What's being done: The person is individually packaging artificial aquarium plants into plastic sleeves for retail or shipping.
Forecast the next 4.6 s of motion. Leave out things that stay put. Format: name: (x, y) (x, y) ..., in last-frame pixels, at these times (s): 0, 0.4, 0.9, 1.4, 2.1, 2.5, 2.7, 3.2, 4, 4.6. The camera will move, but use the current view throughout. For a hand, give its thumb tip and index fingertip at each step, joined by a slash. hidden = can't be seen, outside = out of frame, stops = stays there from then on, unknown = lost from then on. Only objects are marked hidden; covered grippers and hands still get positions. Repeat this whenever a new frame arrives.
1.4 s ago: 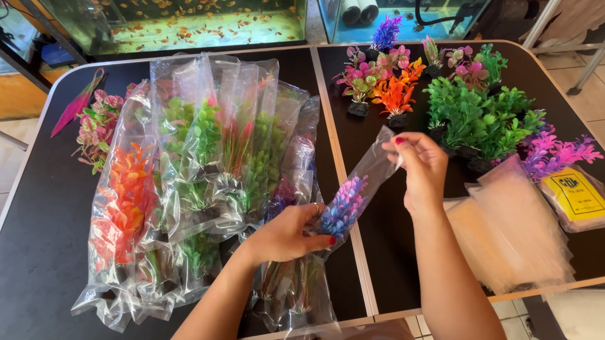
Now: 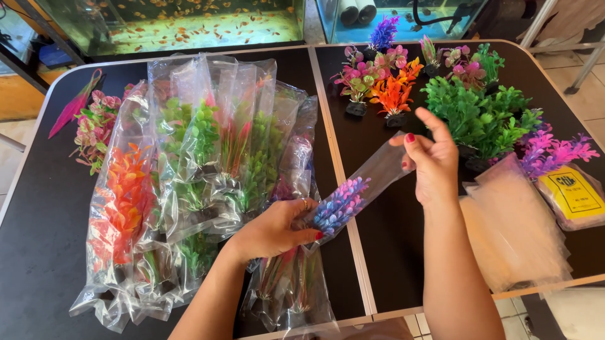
blue and pink artificial plant in clear plastic sleeve: (351, 195) (353, 196) (344, 150) (355, 151) (365, 174) (360, 188) (360, 190) (351, 192) (177, 120) (184, 123)
left hand: (320, 239)/(326, 223) (320, 244)/(326, 228) (322, 211)/(328, 194) (324, 230)/(318, 218) (334, 231)/(318, 228) (326, 237)/(318, 232) (325, 238)/(314, 235) (320, 242)/(311, 232) (190, 158)/(162, 143) (206, 162)/(199, 136)
right hand: (407, 135)/(420, 111) (415, 129)/(461, 101) (355, 160)/(338, 155) (349, 161)/(350, 157) (359, 160)/(352, 153) (426, 130)/(402, 119) (440, 127)/(400, 119) (409, 127)/(401, 139) (345, 172)/(340, 171) (342, 176)/(338, 171)

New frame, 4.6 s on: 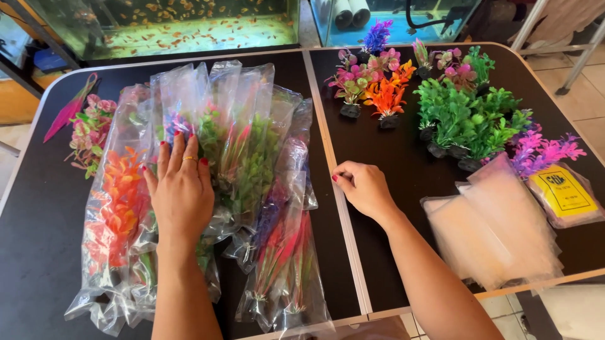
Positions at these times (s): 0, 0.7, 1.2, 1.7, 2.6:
left hand: (202, 165)/(194, 140) (200, 165)/(194, 144) (203, 165)/(192, 137) (300, 194)/(305, 181) (311, 200)/(313, 191)
right hand: (338, 178)/(333, 173) (339, 178)/(334, 173) (339, 178)/(334, 173) (343, 174)/(338, 169) (502, 211)/(513, 196)

